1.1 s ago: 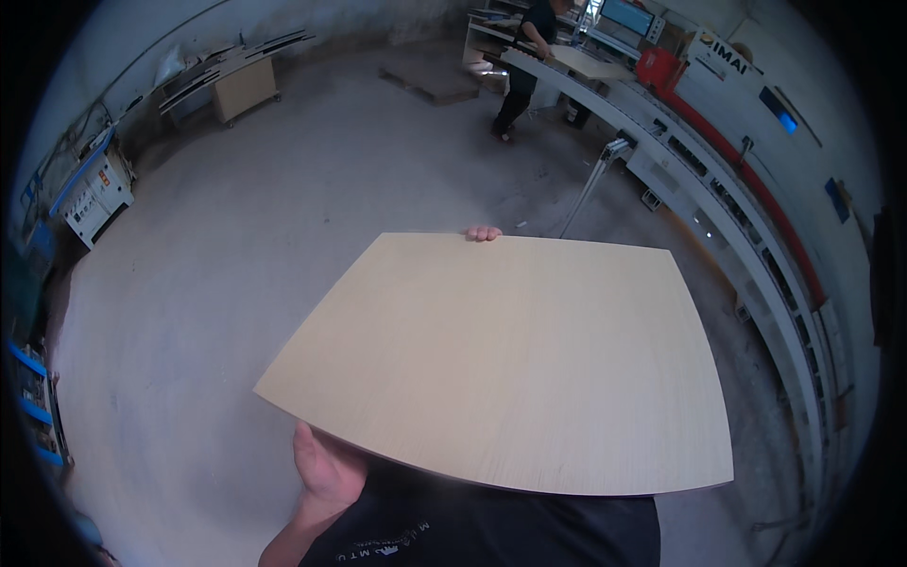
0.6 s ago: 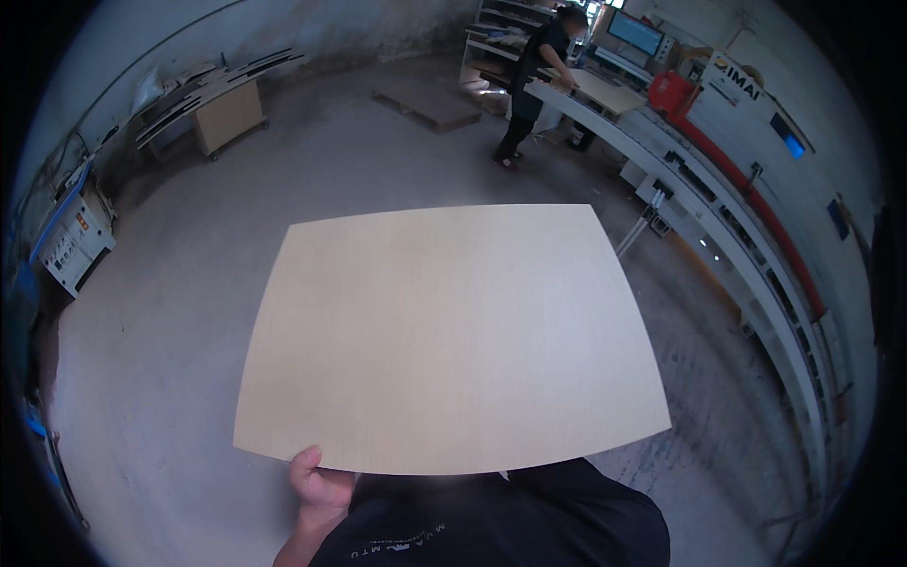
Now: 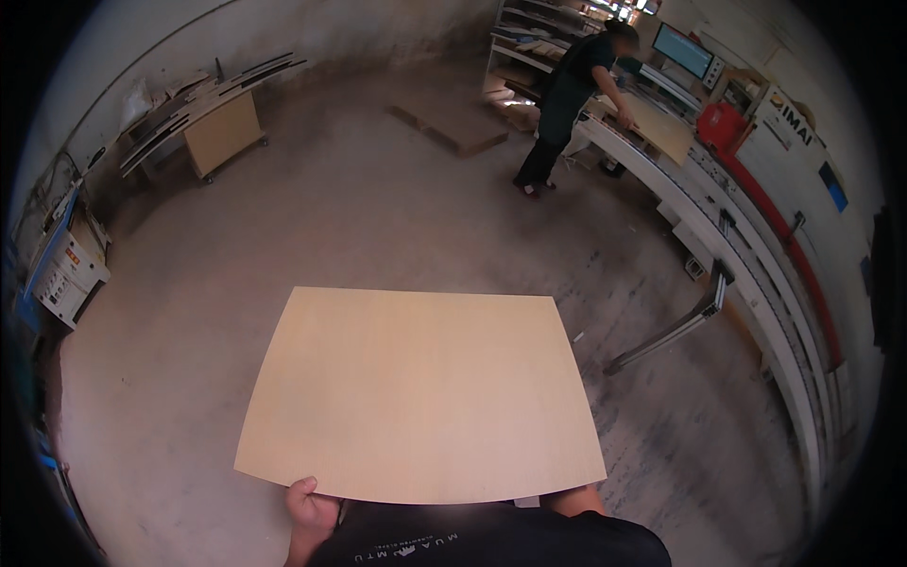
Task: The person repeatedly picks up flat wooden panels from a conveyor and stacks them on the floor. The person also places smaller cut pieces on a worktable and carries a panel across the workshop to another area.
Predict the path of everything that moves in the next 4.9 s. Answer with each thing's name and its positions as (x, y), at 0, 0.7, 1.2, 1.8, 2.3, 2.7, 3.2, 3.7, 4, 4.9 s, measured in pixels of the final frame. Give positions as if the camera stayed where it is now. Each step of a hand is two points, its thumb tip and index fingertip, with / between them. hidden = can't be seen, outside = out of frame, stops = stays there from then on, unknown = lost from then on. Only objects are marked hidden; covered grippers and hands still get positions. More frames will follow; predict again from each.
large rectangular light wooden panel: (422, 390) (359, 188) (376, 145) (390, 111) (418, 88) (441, 75) (470, 69) (489, 66) (494, 69) (496, 70)
left hand: (309, 481)/(319, 444) (259, 225)/(275, 202) (266, 167)/(277, 167) (316, 114)/(317, 126) (353, 82)/(351, 95) (380, 67)/(378, 78) (423, 54)/(420, 65) (447, 52)/(445, 61) (449, 55)/(449, 63) (451, 58)/(451, 65)
right hand: (516, 383)/(505, 382) (478, 256)/(465, 259) (482, 203)/(476, 209) (476, 152)/(470, 161) (485, 134)/(480, 140) (502, 119)/(498, 125) (513, 108)/(513, 117) (521, 98)/(522, 108) (525, 104)/(526, 114) (530, 103)/(525, 110)

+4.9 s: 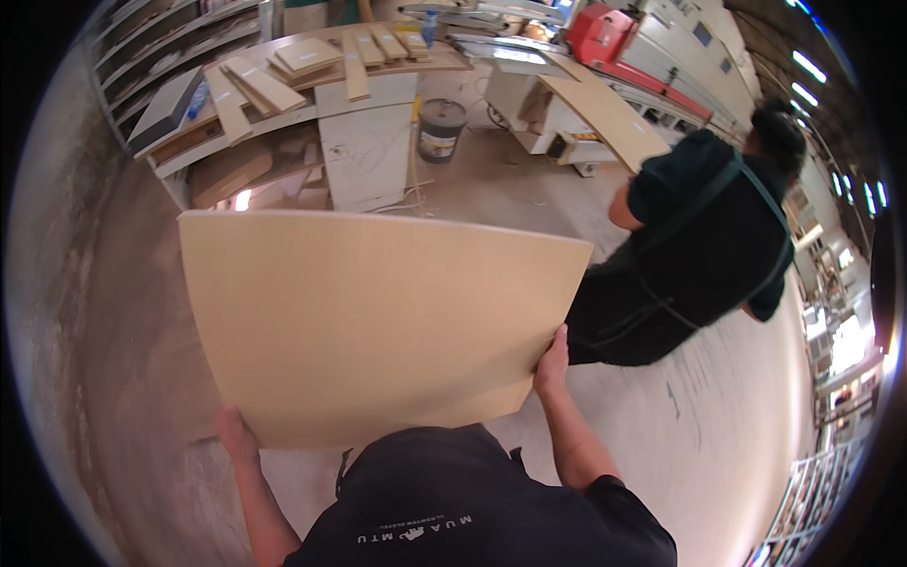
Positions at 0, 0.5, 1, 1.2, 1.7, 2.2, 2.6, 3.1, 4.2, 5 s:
large rectangular light wooden panel: (385, 329) (343, 198) (330, 86) (312, 77) (286, 73) (286, 65) stops
left hand: (227, 399)/(239, 398) (216, 255)/(222, 255) (216, 110)/(219, 108) (210, 111)/(210, 111) (191, 133)/(193, 143) (192, 130)/(194, 139) (192, 131)/(193, 143) (230, 75)/(223, 89) (493, 69)/(493, 61) (488, 68)/(491, 60)
right hand: (555, 324)/(533, 328) (489, 174)/(480, 188) (432, 74)/(427, 75) (394, 60)/(392, 64) (335, 51)/(335, 55) (368, 62)/(369, 61) (406, 97)/(407, 98) (428, 145)/(428, 147) (528, 118)/(529, 124) (564, 117)/(560, 114)

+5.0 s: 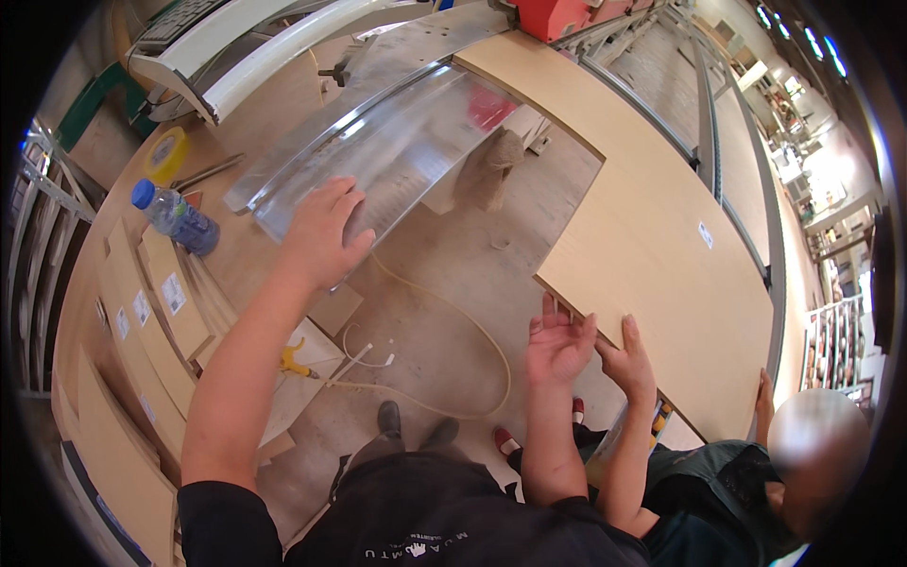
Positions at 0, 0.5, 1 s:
right hand: (592, 314)/(575, 293) (574, 289)/(562, 277) (396, 428)/(393, 409)

